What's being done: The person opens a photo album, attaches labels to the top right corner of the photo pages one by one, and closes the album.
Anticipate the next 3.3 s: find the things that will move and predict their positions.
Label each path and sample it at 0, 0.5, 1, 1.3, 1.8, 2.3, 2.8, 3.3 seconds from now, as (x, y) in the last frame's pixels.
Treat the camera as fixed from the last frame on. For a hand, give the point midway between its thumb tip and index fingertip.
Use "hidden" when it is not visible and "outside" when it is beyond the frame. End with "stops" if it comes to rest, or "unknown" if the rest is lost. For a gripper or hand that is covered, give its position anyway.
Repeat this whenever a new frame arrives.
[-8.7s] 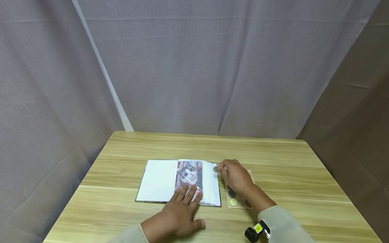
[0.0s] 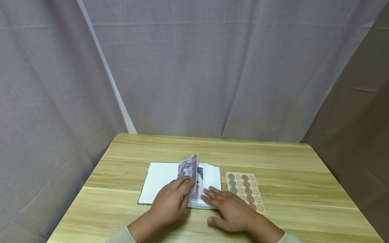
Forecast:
photo album page with cat pictures: (188, 175) (181, 176) (171, 177) (168, 178) (164, 181) stops
left hand: (198, 187) (188, 182) (174, 184) (168, 185) (164, 189) (164, 196) (176, 192) (201, 203)

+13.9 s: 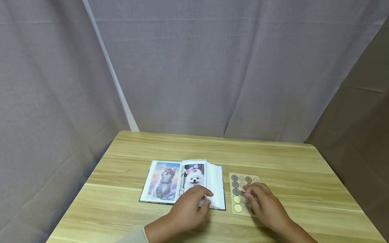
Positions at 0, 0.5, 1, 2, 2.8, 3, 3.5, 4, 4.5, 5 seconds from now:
round dark sticker: (243, 193) (241, 191) (238, 189) (222, 181) (213, 179) (211, 177) (206, 175) (202, 173) (199, 172) (195, 171)
left hand: (217, 197) (202, 194) (200, 200) (201, 204) unknown
right hand: (252, 195) (249, 192) (247, 190) (232, 180) (223, 177) (221, 176) (215, 174) (211, 173) (209, 171) (205, 170)

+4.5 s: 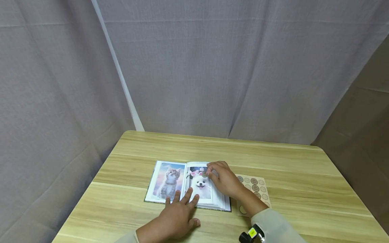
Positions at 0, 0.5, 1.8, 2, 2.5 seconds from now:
round dark sticker: (204, 174) (200, 173) (192, 168) (191, 168) (189, 167)
right hand: (214, 173) (210, 172) (202, 167) stops

